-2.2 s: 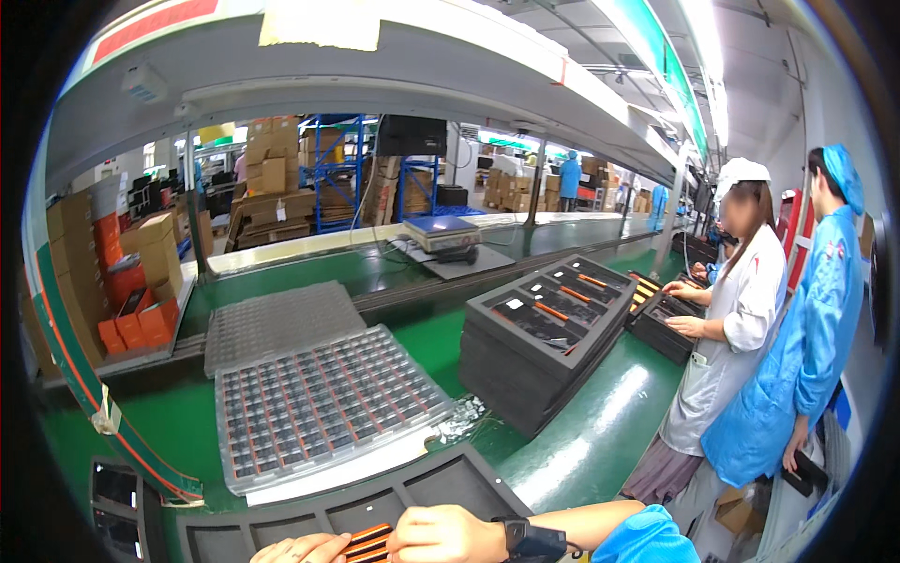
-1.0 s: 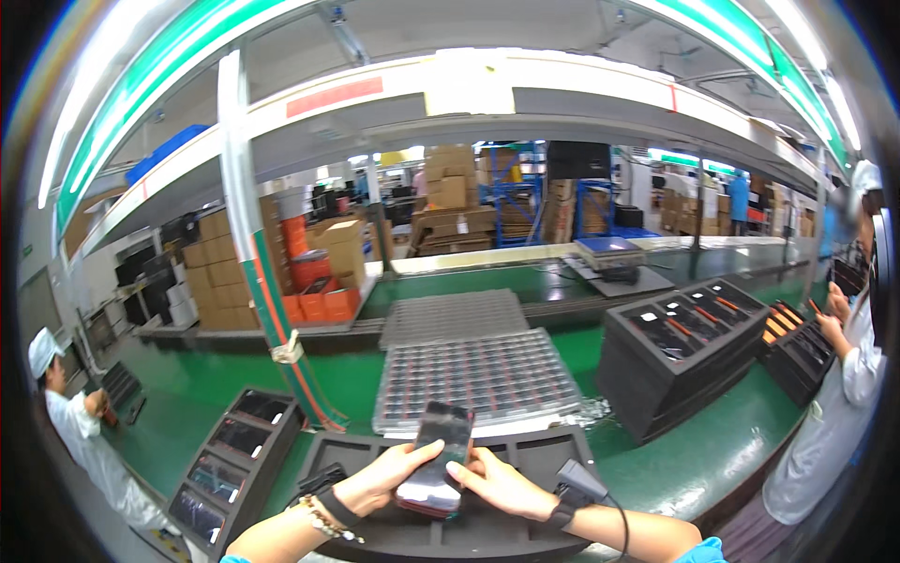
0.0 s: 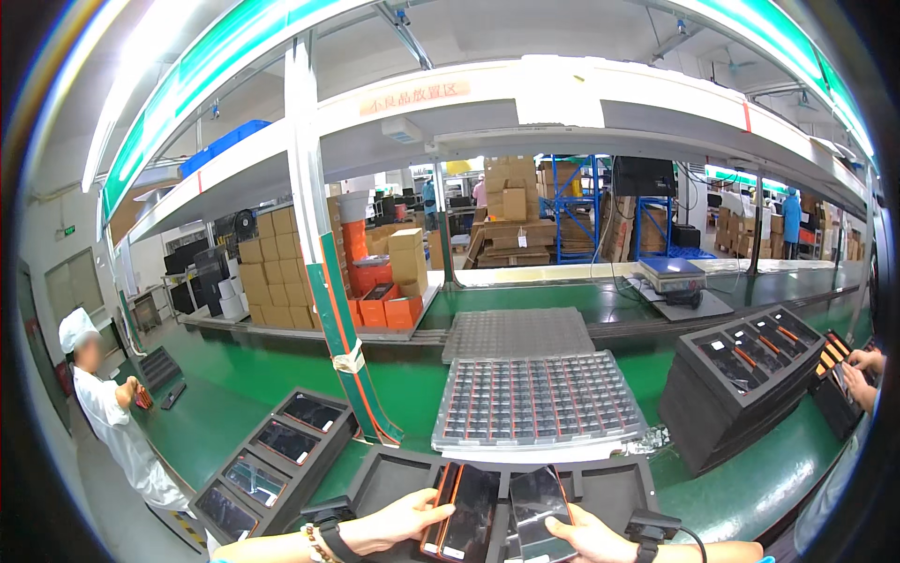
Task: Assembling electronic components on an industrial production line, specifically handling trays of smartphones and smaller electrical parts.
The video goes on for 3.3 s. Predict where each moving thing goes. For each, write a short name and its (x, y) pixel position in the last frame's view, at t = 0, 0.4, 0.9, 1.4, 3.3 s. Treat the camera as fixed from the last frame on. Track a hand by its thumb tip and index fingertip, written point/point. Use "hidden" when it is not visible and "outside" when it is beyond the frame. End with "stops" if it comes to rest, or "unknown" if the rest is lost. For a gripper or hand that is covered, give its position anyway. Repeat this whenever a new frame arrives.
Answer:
orange-edged smartphone: (471, 512) (387, 484) (386, 484) (397, 496) (454, 447)
orange-edged smartphone: (442, 510) (478, 506) (478, 506) (478, 506) (508, 464)
orange-edged smartphone: (520, 524) (542, 517) (545, 509) (545, 509) (579, 479)
orange-edged smartphone: (541, 515) (561, 513) (614, 506) (614, 513) (636, 498)
black four-slot foam tray: (499, 514) (499, 514) (499, 514) (499, 514) (507, 477)
left hand: (453, 505)/(452, 508) (378, 480)/(379, 480) (368, 498)/(376, 492) (382, 520)/(378, 479) (491, 546)/(532, 529)
right hand: (550, 521)/(541, 513) (577, 533)/(569, 525) (627, 523)/(626, 501) (619, 544)/(641, 499) (702, 473)/(682, 453)

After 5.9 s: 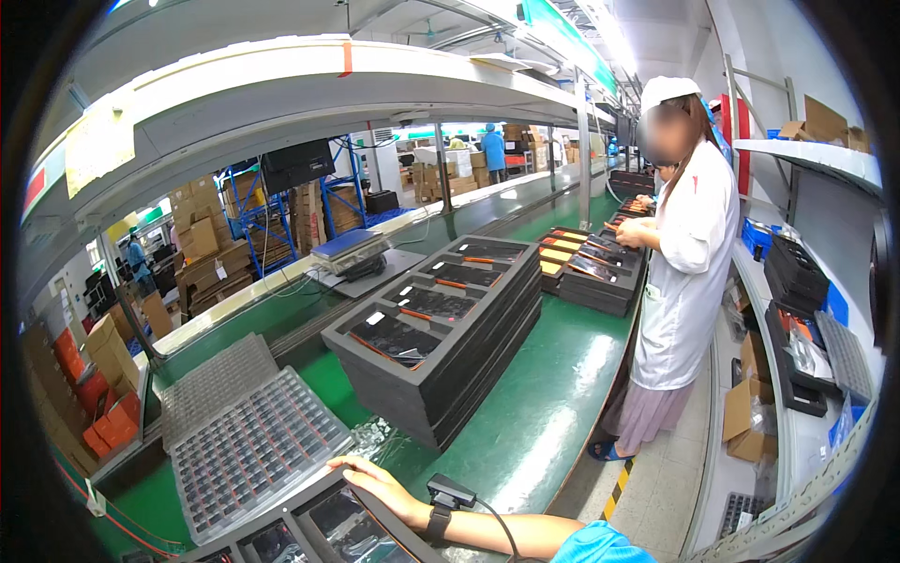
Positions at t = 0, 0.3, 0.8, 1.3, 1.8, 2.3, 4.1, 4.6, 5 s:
orange-edged smartphone: hidden outside outside outside outside outside outside (351, 561) (368, 543)
orange-edged smartphone: (215, 557) outside outside outside outside hidden hidden hidden hidden
orange-edged smartphone: (274, 548) outside outside outside outside outside hidden hidden hidden
orange-edged smartphone: (354, 531) (379, 544) (380, 539) (382, 538) (382, 539) (380, 539) (373, 541) (372, 517) (340, 528)
black four-slot foam tray: (260, 546) outside outside outside outside outside outside stops
left hand: outside outside outside outside outside outside outside (340, 548)/(371, 554) (351, 528)/(375, 530)
right hand: (346, 474)/(330, 468) (351, 478)/(338, 470) (360, 468)/(342, 463) stops

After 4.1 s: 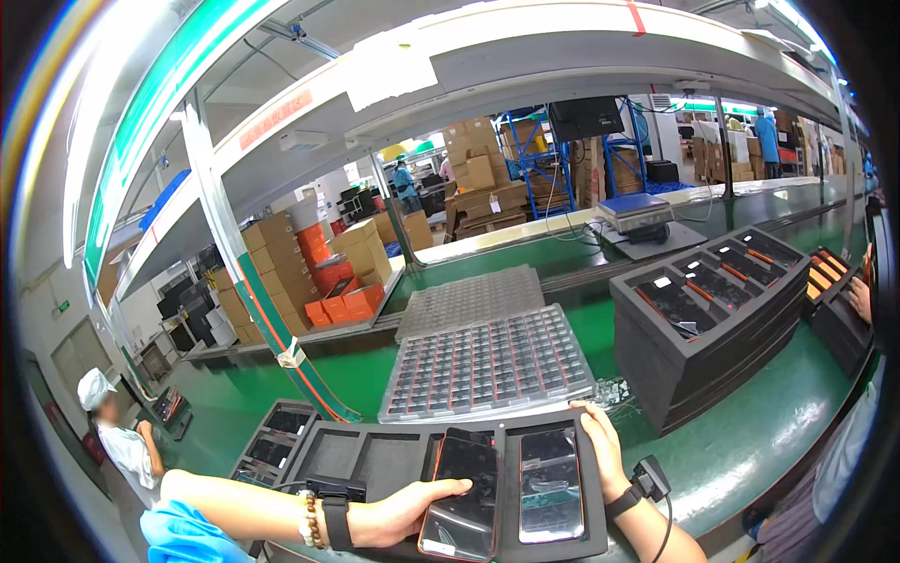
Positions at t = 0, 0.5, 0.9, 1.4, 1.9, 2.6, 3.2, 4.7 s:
orange-edged smartphone: (463, 495) (529, 489) (555, 482) (557, 484) (437, 477) (448, 494) hidden hidden
orange-edged smartphone: hidden hidden hidden hidden (436, 465) (449, 486) hidden hidden
orange-edged smartphone: hidden hidden hidden hidden (438, 452) (452, 478) hidden hidden
orange-edged smartphone: (550, 484) (567, 464) (535, 459) (488, 449) (431, 433) (454, 469) hidden hidden
left hand: (461, 480)/(472, 497) (532, 474)/(550, 492) (553, 462)/(568, 474) (563, 463)/(575, 480) (417, 503)/(384, 487) (423, 511)/(437, 453) (429, 521)/(447, 464) unknown
right hand: (586, 418)/(573, 407) (586, 418)/(574, 406) (586, 416)/(575, 406) (595, 417)/(580, 406) (591, 418)/(578, 411) (468, 457)/(466, 445) (528, 356)/(530, 351) (540, 377)/(542, 371)

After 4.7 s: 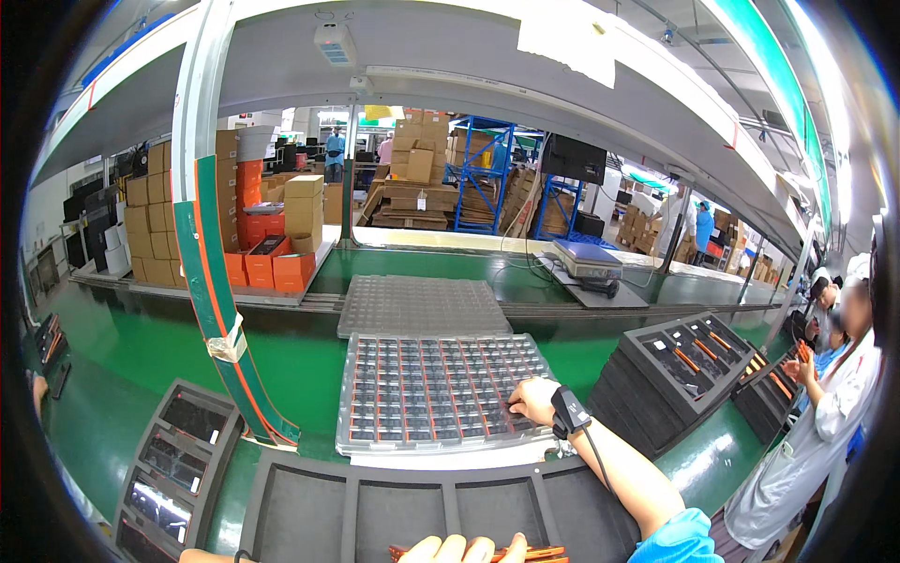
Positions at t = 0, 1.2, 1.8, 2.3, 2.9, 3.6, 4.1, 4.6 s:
small orange-edged SIM trays: (512, 408) (511, 394) (503, 387) (488, 384) (521, 534) stops
right hand: (515, 409)/(513, 402) (512, 395)/(513, 391) (507, 388)/(507, 383) (496, 397)/(489, 387) (525, 534)/(514, 522) (524, 541)/(529, 527) stops

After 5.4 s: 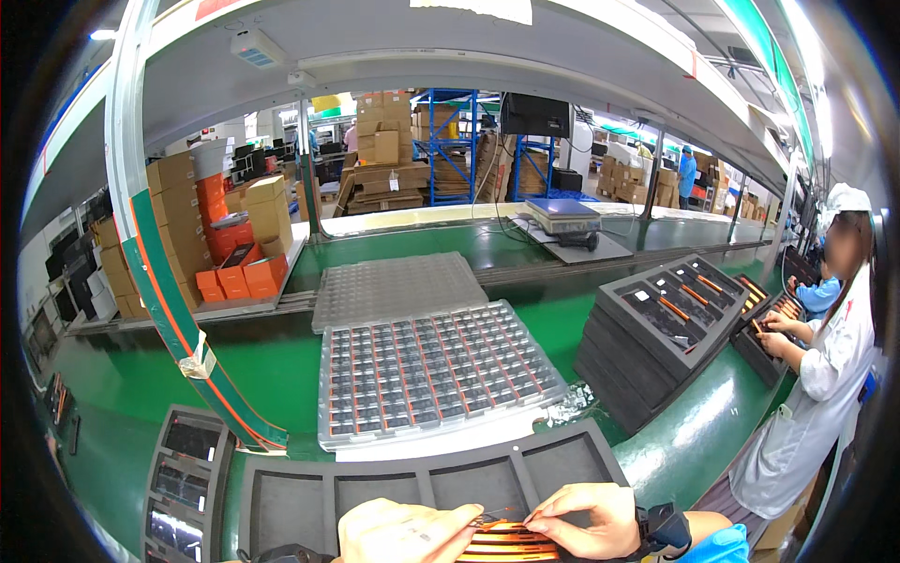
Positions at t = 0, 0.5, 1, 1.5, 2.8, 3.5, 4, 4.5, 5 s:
small orange-edged SIM trays: (489, 524) (497, 541) (496, 543) (496, 546) (504, 548) (508, 552) (503, 537) (512, 542) (494, 548)
left hand: (467, 527)/(476, 512) (474, 545)/(487, 529) (474, 546)/(488, 532) (476, 550)/(488, 535) (479, 550)/(498, 537) (485, 553)/(502, 542) (482, 544)/(497, 533) (489, 545)/(503, 534) (481, 548)/(498, 533)
right hand: (536, 526)/(545, 514) (538, 519)/(549, 514) (535, 529)/(550, 525) outside/(540, 534) (542, 540)/(547, 533) outside/(539, 553) (545, 552)/(547, 538) (551, 547)/(562, 546) (549, 538)/(545, 515)

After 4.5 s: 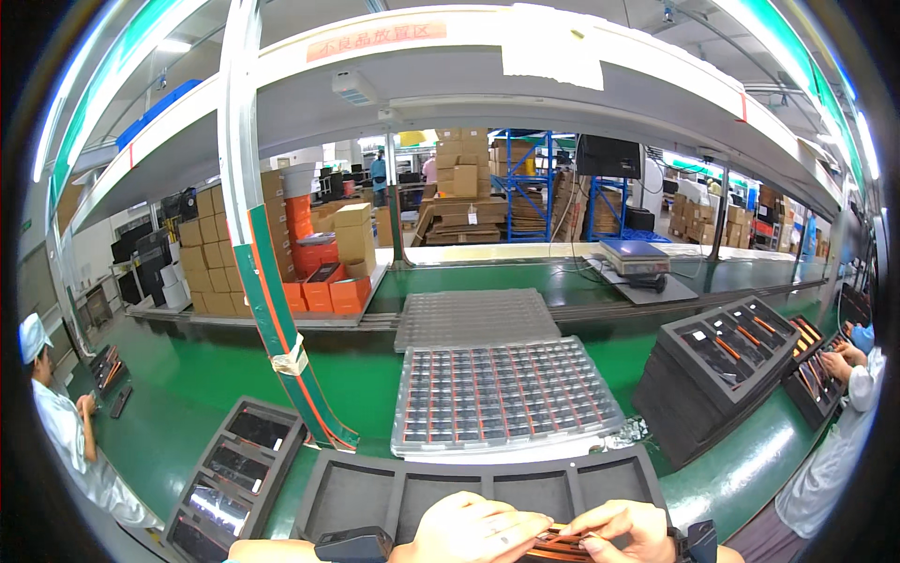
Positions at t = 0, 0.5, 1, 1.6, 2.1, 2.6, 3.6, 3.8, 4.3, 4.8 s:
orange-edged smartphone: hidden (553, 556) (550, 555) (545, 558) (555, 555) (553, 557) (543, 560) (533, 556) (518, 533) (500, 518)
orange-edged smartphone: hidden (554, 546) (551, 544) (547, 548) (557, 545) (555, 545) (547, 547) (538, 545) (513, 507) (473, 517)
orange-edged smartphone: hidden (554, 536) (553, 535) (550, 538) (558, 535) (556, 535) (551, 537) (543, 534) (507, 495) (463, 516)
orange-edged smartphone: hidden (553, 526) (554, 526) (552, 528) (557, 525) (558, 525) (553, 528) (546, 525) (501, 483) (454, 513)
left hand: (530, 536)/(543, 525) (521, 540)/(539, 523) (520, 543)/(538, 526) (521, 543)/(541, 524) (521, 539)/(537, 525) (529, 540)/(539, 527) (524, 541)/(536, 526) (522, 558)/(543, 513) (498, 556)/(478, 494) (478, 510)/(488, 509)
right hand: (582, 541)/(592, 540) (581, 543)/(581, 519) (574, 547)/(588, 541) outside/(580, 554) (579, 550)/(575, 531) (591, 534)/(598, 522) outside outside/(575, 559) (583, 555)/(589, 520) (501, 523)/(485, 508)

